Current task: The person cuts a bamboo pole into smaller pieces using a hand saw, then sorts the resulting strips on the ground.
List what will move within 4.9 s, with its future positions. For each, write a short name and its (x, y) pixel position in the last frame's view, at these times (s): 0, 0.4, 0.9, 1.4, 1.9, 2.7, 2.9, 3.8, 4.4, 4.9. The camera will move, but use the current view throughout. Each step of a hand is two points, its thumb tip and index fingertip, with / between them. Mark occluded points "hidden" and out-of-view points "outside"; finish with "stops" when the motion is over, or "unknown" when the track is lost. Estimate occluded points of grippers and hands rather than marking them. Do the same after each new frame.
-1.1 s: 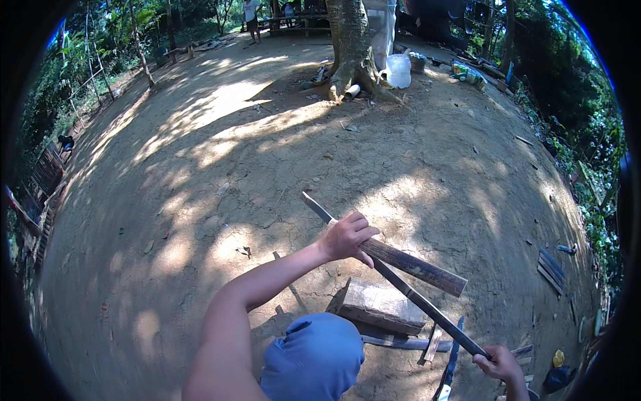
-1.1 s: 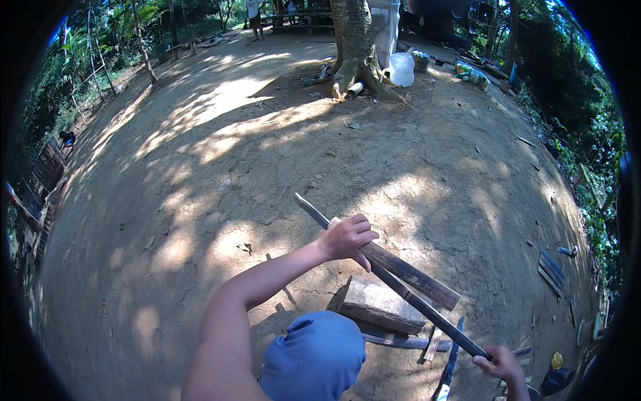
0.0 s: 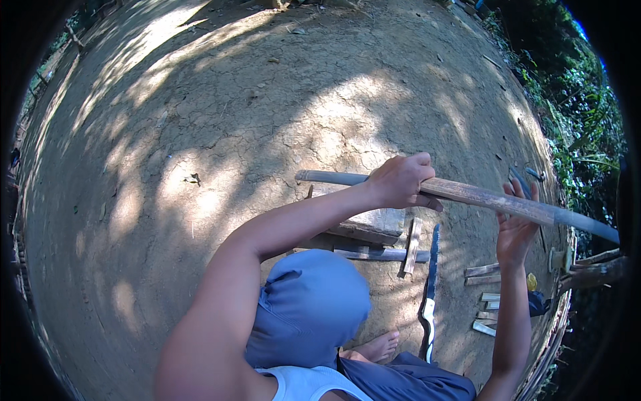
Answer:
long dark bamboo strip: (493, 203) (520, 168) (528, 174) (470, 146) (511, 135) (515, 179) (509, 170) (455, 215) (434, 219) (430, 221)
short brown bamboo slat: (476, 195) (478, 117) (401, 148) (393, 169) (404, 189) (426, 200) (423, 196) (373, 202) (366, 204) (363, 210)
left hand: (438, 212)/(423, 185) (445, 171)/(438, 162) (387, 191)/(399, 186) (383, 204)/(387, 193) (393, 208)/(387, 200) (394, 215)/(395, 201) (396, 213)/(396, 199) (321, 201)/(326, 190) (322, 198)/(323, 189) (331, 218)/(325, 198)
right hand: (544, 215)/(528, 188) (607, 174)/(573, 128) unknown

